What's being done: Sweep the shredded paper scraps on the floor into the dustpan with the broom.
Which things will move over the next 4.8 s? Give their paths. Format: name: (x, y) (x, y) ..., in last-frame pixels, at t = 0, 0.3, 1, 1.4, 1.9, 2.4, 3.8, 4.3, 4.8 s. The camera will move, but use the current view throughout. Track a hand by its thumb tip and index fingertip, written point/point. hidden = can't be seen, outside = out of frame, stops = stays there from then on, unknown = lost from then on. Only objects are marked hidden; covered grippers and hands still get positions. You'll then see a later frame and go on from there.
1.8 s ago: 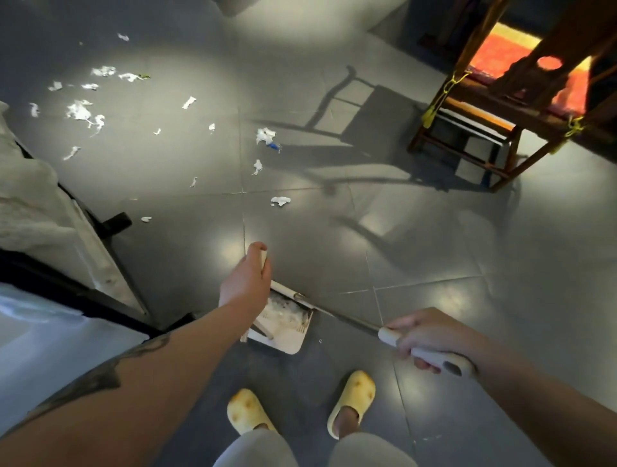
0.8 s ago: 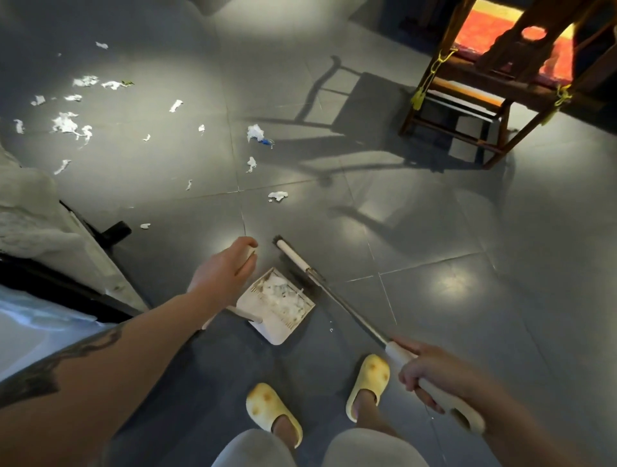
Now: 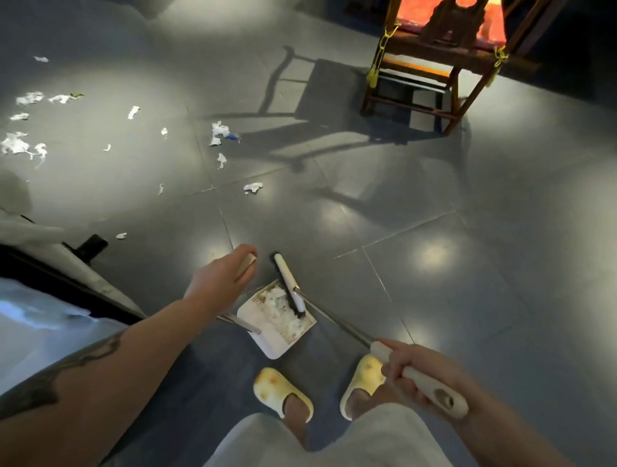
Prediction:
broom with metal shaft and white grip: (342, 325) (349, 317) (351, 329) (309, 270) (287, 193) (281, 124) (189, 10) (184, 26) (155, 39)
beige long-handled dustpan: (275, 321) (279, 335) (261, 358) (212, 306) (190, 207) (201, 118) (137, 44) (121, 50) (96, 59)
white shredded paper scraps: (219, 132) (219, 132) (219, 132) (219, 132) (219, 132) (219, 132) (181, 124) (150, 144) (150, 144)
small blue scrap: (232, 137) (232, 137) (232, 137) (232, 137) (232, 137) (232, 137) (139, 13) (152, 189) (152, 189)
left hand: (250, 265)/(253, 255) (260, 276)/(260, 269) (228, 313)/(227, 307) (158, 279)/(157, 275) (144, 189)/(140, 188) (145, 111)/(139, 111) (87, 46)/(81, 42) (70, 53)/(64, 51) (53, 64)/(47, 58)
right hand: (391, 377)/(372, 352) (385, 385)/(366, 340) (421, 397)/(382, 354) (349, 329)/(330, 305) (320, 233)/(305, 219) (309, 141)/(299, 142) (214, 14)/(211, 8) (204, 32)/(202, 23) (182, 51)/(173, 44)

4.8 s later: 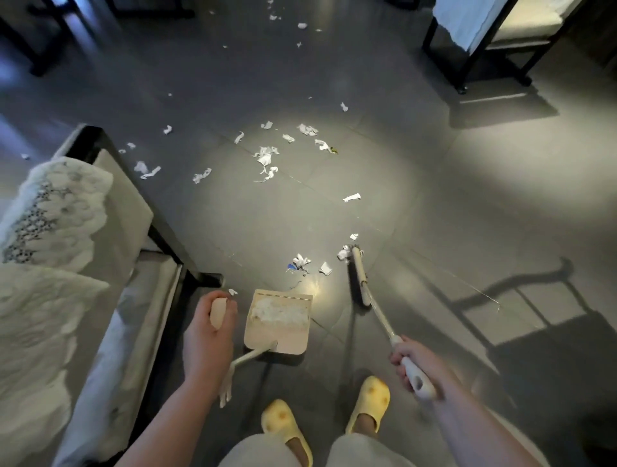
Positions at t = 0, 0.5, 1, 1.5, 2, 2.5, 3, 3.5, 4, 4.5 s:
broom with metal shaft and white grip: (379, 314) (300, 291) (279, 275) (332, 236) (384, 219) (410, 183) (430, 146) (466, 119) (464, 103) (428, 61)
beige long-handled dustpan: (278, 324) (226, 346) (250, 319) (316, 291) (379, 309) (426, 249) (455, 184) (512, 182) (526, 145) (454, 100)
white shredded paper scraps: (323, 264) (323, 264) (323, 264) (323, 264) (323, 264) (339, 249) (304, 236) stops
left hand: (233, 302)/(233, 296) (205, 330)/(201, 322) (218, 340)/(212, 331) (278, 348)/(283, 340) (378, 351)/(382, 343) (429, 275)/(424, 275) (498, 225)/(494, 228) (551, 195)/(546, 206) (547, 154)/(542, 159) (507, 116)/(506, 113)
right hand: (391, 362)/(390, 347) (335, 323)/(330, 315) (303, 284)/(305, 279) (366, 240)/(358, 235) (417, 222)/(409, 215) (431, 172)/(428, 167) (444, 130)/(437, 129) (483, 95)/(464, 105) (476, 72)/(461, 84) (437, 29)/(424, 49)

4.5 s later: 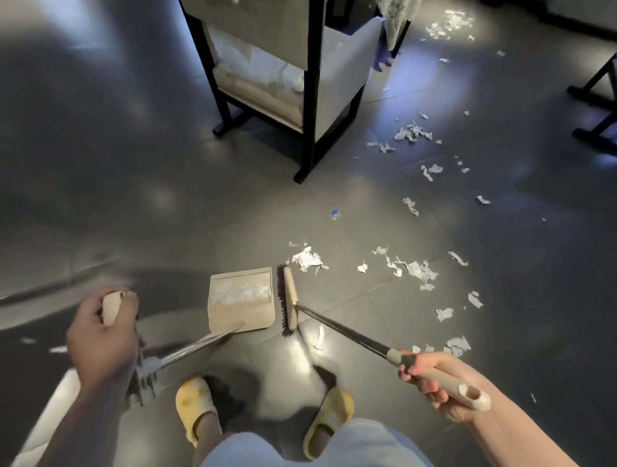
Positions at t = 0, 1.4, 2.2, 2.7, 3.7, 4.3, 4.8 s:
broom with metal shaft and white grip: (349, 333) (366, 257) (369, 216) (370, 188) (455, 282) (614, 343) outside
beige long-handled dustpan: (241, 301) (250, 236) (254, 183) (297, 176) (389, 207) (519, 263) outside
white shredded paper scraps: (308, 259) (354, 223) (387, 192) (432, 280) stops
small blue scrap: (335, 214) (335, 214) (335, 214) (385, 150) (396, 206) stops
left hand: (129, 294)/(131, 293) (206, 236)/(205, 229) (224, 166)/(225, 160) (248, 150)/(250, 148) (369, 183)/(371, 178) (493, 229)/(502, 228) (596, 280)/(611, 282)
right hand: (412, 387)/(396, 369) (381, 285)/(381, 281) (376, 244)/(377, 237) (392, 206)/(391, 205) (482, 328)/(472, 321) outside outside

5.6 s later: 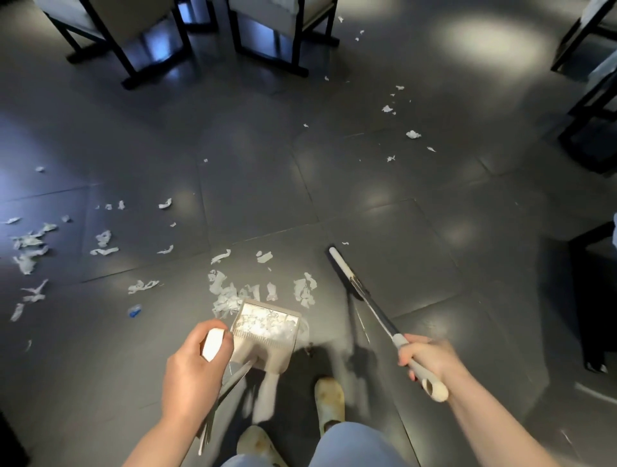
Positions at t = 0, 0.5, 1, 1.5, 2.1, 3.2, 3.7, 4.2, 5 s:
broom with metal shaft and white grip: (378, 313) (312, 341) (280, 385) (276, 320) (372, 234) (242, 237) (226, 256) (119, 268) (120, 244)
beige long-handled dustpan: (263, 337) (182, 381) (164, 392) (161, 376) (238, 268) (151, 289) (68, 314) (14, 335) outside
white shredded paper scraps: (231, 297) (231, 297) (231, 297) (231, 297) (231, 297) (203, 249) (132, 263) (65, 277) (63, 201)
left hand: (230, 337)/(228, 331) (141, 385)/(140, 381) (108, 404)/(108, 402) (125, 379)/(125, 371) (164, 284)/(167, 279) (75, 340)/(75, 333) outside outside outside
right hand: (400, 365)/(396, 338) (349, 395)/(349, 381) (285, 436)/(288, 423) (305, 373)/(304, 360) (384, 254)/(384, 249) (268, 254)/(265, 253) (244, 290)/(244, 281) (131, 272)/(141, 268) (143, 255)/(137, 248)

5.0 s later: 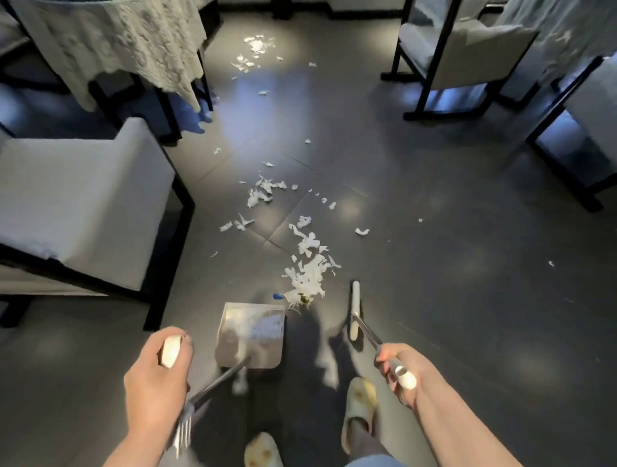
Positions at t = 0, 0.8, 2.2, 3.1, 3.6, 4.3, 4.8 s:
broom with metal shaft and white grip: (370, 336) (337, 264) (270, 151) (271, 124) (257, 105) (273, 75) (224, 45)
beige long-handled dustpan: (251, 336) (268, 304) (245, 172) (196, 149) (212, 116) (212, 76) (212, 53)
left hand: (191, 341)/(194, 338) (200, 325)/(206, 321) (204, 199)/(205, 190) (159, 156)/(159, 149) (173, 123)/(173, 118) (189, 75)/(188, 67) (184, 57)/(184, 50)
right hand: (380, 365)/(385, 360) (382, 273)/(372, 272) (298, 153)/(292, 154) (291, 128)/(290, 123) (281, 108)/(279, 108) (288, 78)/(288, 75) (243, 51)/(242, 50)

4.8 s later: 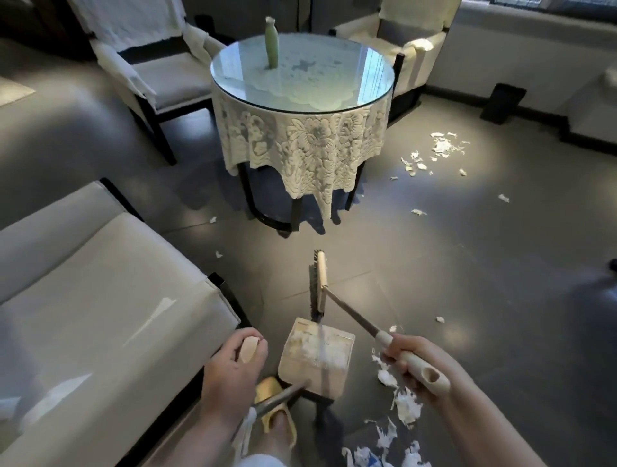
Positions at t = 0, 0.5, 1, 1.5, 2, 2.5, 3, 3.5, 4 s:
broom with metal shaft and white grip: (357, 318) (289, 233) (277, 176) (242, 149) (188, 151) (228, 171) (301, 194) (367, 220) (417, 269)
beige long-handled dustpan: (315, 359) (265, 260) (261, 202) (225, 167) (182, 162) (196, 165) (252, 176) (306, 186) (348, 198)
left hand: (265, 341)/(267, 341) (253, 245)/(252, 243) (242, 196)/(241, 190) (207, 169)/(208, 166) (182, 176)/(178, 167) (191, 178)/(189, 169) (222, 178)/(224, 178) (275, 181)/(279, 179) (326, 185)/(328, 184)
right hand: (384, 355)/(382, 352) (308, 251)/(306, 251) (299, 185)/(299, 183) (258, 152)/(264, 150) (207, 150)/(206, 155) (248, 173)/(252, 175) (323, 201)/(322, 201) (392, 238)/(392, 240) (432, 300)/(432, 302)

